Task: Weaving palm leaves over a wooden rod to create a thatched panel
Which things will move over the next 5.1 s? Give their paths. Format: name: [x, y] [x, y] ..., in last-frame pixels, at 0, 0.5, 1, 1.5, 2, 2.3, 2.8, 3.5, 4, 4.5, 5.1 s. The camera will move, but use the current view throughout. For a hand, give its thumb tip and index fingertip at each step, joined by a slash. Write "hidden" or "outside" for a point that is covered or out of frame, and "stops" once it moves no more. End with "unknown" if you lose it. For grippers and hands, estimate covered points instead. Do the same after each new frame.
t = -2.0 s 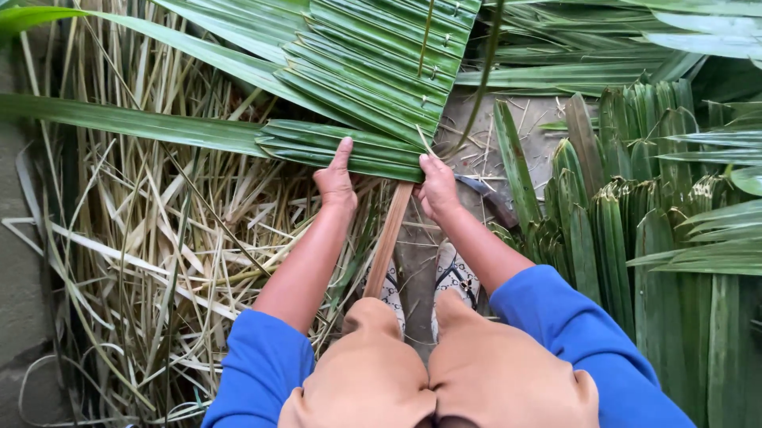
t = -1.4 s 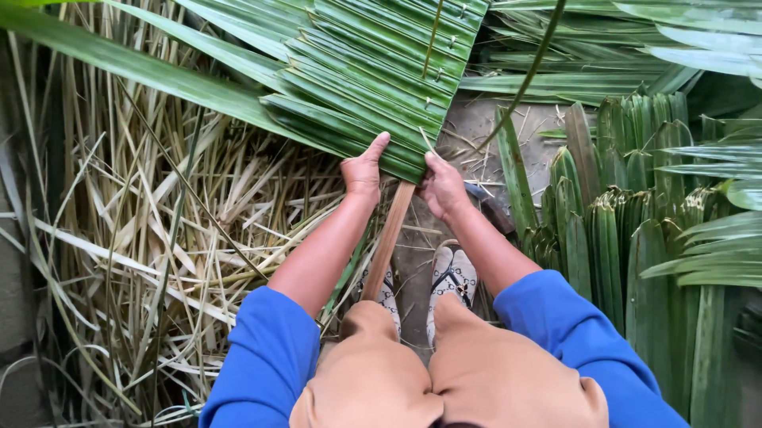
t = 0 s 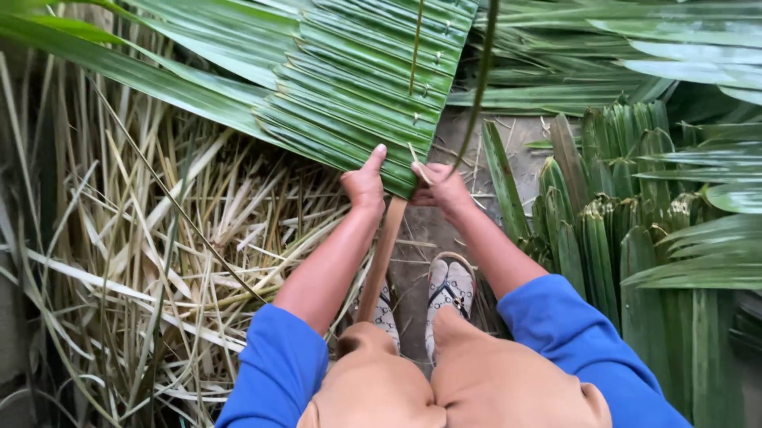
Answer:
thatched palm leaf panel: [369, 77] [365, 81] [365, 77] [371, 81] [364, 78] [365, 76] [341, 66] [327, 49] [331, 59] [328, 62] [327, 64]
wooden rod: [382, 256] [382, 255] [383, 253] [384, 252] [384, 250] [382, 253] [348, 271] [335, 266] stops
thin stitching strip: [473, 119] [473, 100] [419, 153] [406, 231] [352, 241] [350, 313] [345, 191] [272, 204] [255, 226] [275, 208] [291, 204]
pair of long green palm leaves: [298, 137] [292, 134] [297, 135] [296, 136] [292, 131] [293, 131] [263, 117] [248, 105] stops
left hand: [384, 142]/[369, 151] [380, 148]/[373, 150] [384, 145]/[373, 150] [387, 141]/[373, 150] [382, 141]/[371, 151] [382, 140]/[370, 151] [356, 131]/[343, 140] [347, 98]/[337, 119] stops
right hand: [415, 167]/[418, 168] [411, 84]/[413, 74] [437, 96]/[440, 95] [417, 150]/[416, 148] [403, 153]/[404, 153] [402, 154]/[407, 152] [414, 146]/[412, 140] [386, 163]/[387, 148] [383, 138]/[384, 128] [389, 157]/[392, 147] [372, 152]/[373, 145]

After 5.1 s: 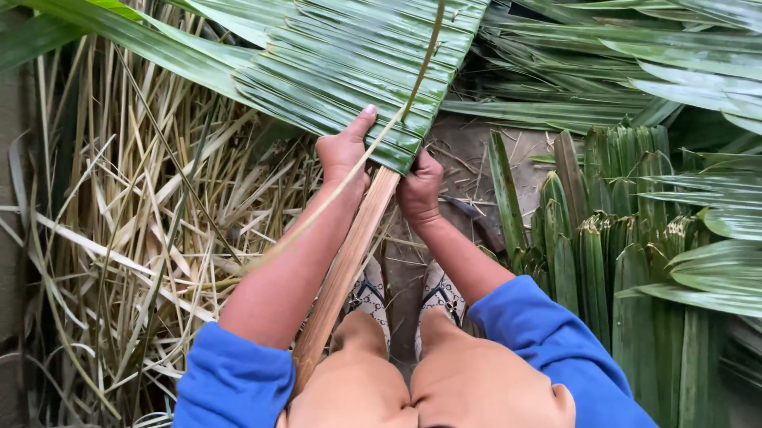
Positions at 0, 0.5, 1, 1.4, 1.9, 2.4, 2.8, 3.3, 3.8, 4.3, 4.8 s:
thatched palm leaf panel: [357, 69] [351, 71] [353, 78] [355, 87] [366, 82] [358, 82] [358, 88] [368, 72] [373, 80] [368, 72] [366, 72]
wooden rod: [348, 267] [345, 269] [342, 272] [359, 272] [368, 267] [362, 271] [364, 266] [372, 256] [376, 259] [368, 249] [370, 252]
thin stitching strip: [327, 202] [331, 198] [331, 220] [375, 288] [421, 247] [461, 192] [483, 163] [464, 154] [451, 153] [389, 222] [399, 146]
pair of long green palm leaves: [276, 100] [272, 103] [277, 115] [293, 135] [303, 136] [301, 138] [302, 136] [308, 131] [311, 124] [308, 112] [310, 112]
left hand: [380, 103]/[362, 127] [375, 109]/[366, 131] [379, 124]/[364, 136] [385, 138]/[372, 150] [389, 151]/[378, 162] [389, 155]/[389, 170] [403, 152]/[391, 159] [403, 141]/[391, 149] [405, 137]/[396, 148] [406, 134]/[394, 144] [414, 134]/[400, 145]
right hand: [391, 159]/[392, 152] [389, 159]/[392, 151] [428, 154]/[428, 146] [402, 169]/[401, 168] [428, 236]/[424, 241] unknown

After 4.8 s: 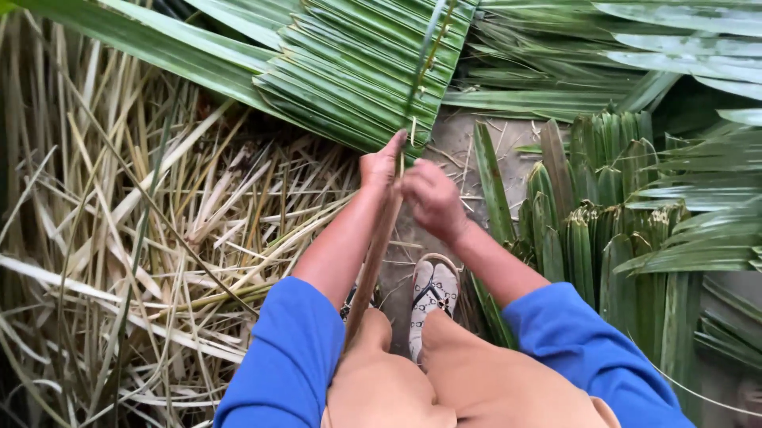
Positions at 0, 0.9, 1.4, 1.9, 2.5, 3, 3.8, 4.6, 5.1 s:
thatched palm leaf panel: [363, 69] [368, 84] [370, 101] [365, 61] stops
wooden rod: [373, 262] [375, 274] [378, 274] [394, 272] stops
thin stitching strip: [402, 149] [407, 204] [407, 217] [481, 142] stops
pair of long green palm leaves: hidden hidden hidden hidden hidden [562, 351] [536, 338] [491, 353] [556, 421]
left hand: [408, 132]/[393, 143] [404, 128]/[388, 144] [405, 129]/[386, 139] [379, 208]/[364, 205] [317, 297]/[312, 276] [202, 329]/[200, 307] [312, 415]/[308, 366] [437, 291]/[418, 278] [514, 317]/[503, 299]
right hand: [391, 191]/[393, 190] [383, 245]/[402, 260] [378, 259]/[405, 281] [413, 290]/[438, 228] [498, 292]/[502, 282] [605, 314]/[613, 301] [573, 345]/[566, 334] [526, 318]/[515, 309] [548, 293]/[553, 289]

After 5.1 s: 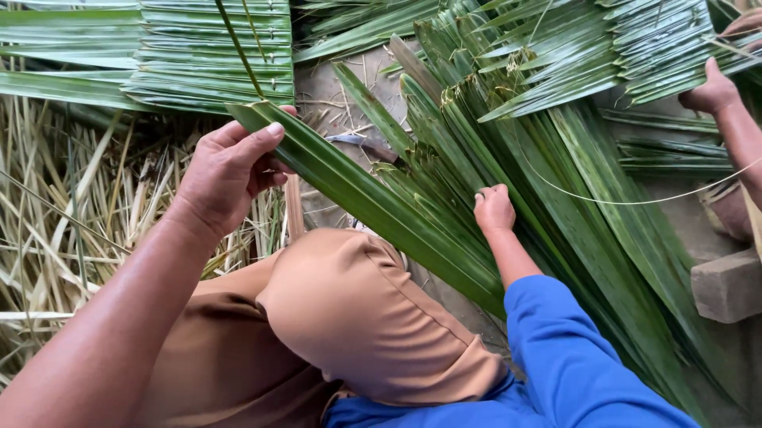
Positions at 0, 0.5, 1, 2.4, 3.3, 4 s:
pair of long green palm leaves: [387, 214] [419, 234] [403, 233] [331, 162] [328, 156] [324, 153]
left hand: [282, 125]/[280, 122] [291, 134]/[286, 122] [312, 160]/[300, 145] [184, 159]/[178, 164] [194, 140]/[189, 145] [199, 134]/[195, 141]
right hand: [477, 197]/[481, 193] [497, 165]/[501, 186] [408, 199]/[422, 218] [327, 156]/[309, 146] [317, 151]/[303, 135] [316, 148]/[305, 133]

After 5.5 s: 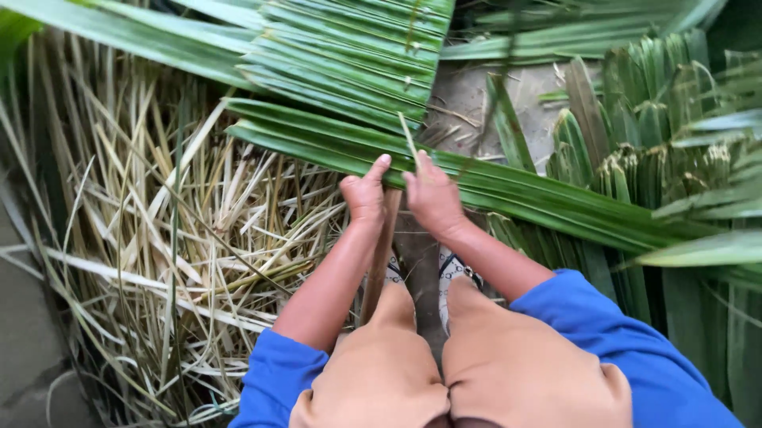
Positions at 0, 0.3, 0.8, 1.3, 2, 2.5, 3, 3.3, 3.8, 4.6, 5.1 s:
thatched palm leaf panel: [345, 57] [345, 57] [345, 57] [345, 57] [345, 57] [345, 57] [345, 57] [345, 57] [345, 57] [363, 68] [360, 65]
pair of long green palm leaves: [435, 176] [426, 174] [409, 181] [330, 156] [285, 149] [281, 182] [280, 156] [277, 142] [286, 150] [285, 140] [288, 126]
left hand: [389, 157]/[377, 167] [382, 155]/[368, 168] [386, 164]/[379, 180] [365, 169]/[351, 199] [277, 128]/[273, 139] [283, 157]/[279, 172] [287, 131]/[286, 146] [295, 120]/[295, 136] [346, 131]/[336, 145] [382, 127]/[364, 134] [392, 118]/[379, 133]
right hand: [409, 175]/[417, 157] [398, 156]/[398, 156] [403, 155]/[408, 152] [396, 158]/[401, 152] [405, 158]/[411, 151] [420, 169]/[418, 160] [423, 154]/[427, 147] [425, 150]/[429, 143] [426, 146]/[433, 139] [413, 133]/[422, 130] [413, 128]/[421, 124]

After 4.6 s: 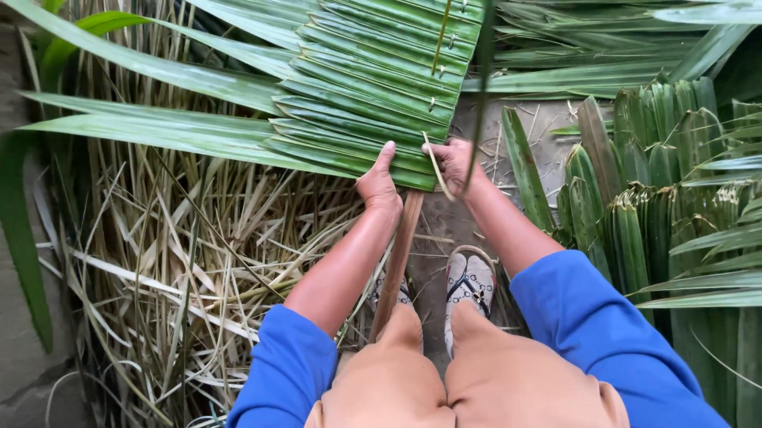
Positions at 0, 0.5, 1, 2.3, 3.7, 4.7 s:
thatched palm leaf panel: [375, 81] [373, 78] [361, 85] [358, 58] [308, 47] [304, 69]
wooden rod: [398, 259] [394, 261] [385, 272] [367, 277] [311, 342] [305, 318]
thin stitching strip: [474, 143] [474, 143] [474, 143] [380, 250] [265, 184] [242, 204]
pair of long green palm leaves: [298, 149] [301, 135] [299, 135] [295, 129] [241, 117] [255, 123]
left hand: [392, 137]/[374, 145] [401, 129]/[388, 144] [388, 134]/[380, 140] [387, 125]/[376, 137] [345, 89]/[333, 107] [350, 95]/[347, 122]
right hand: [421, 144]/[431, 142] [422, 140]/[430, 136] [451, 91]/[464, 77] [418, 133]/[419, 131] [387, 120]/[388, 108] [373, 158]/[372, 150]

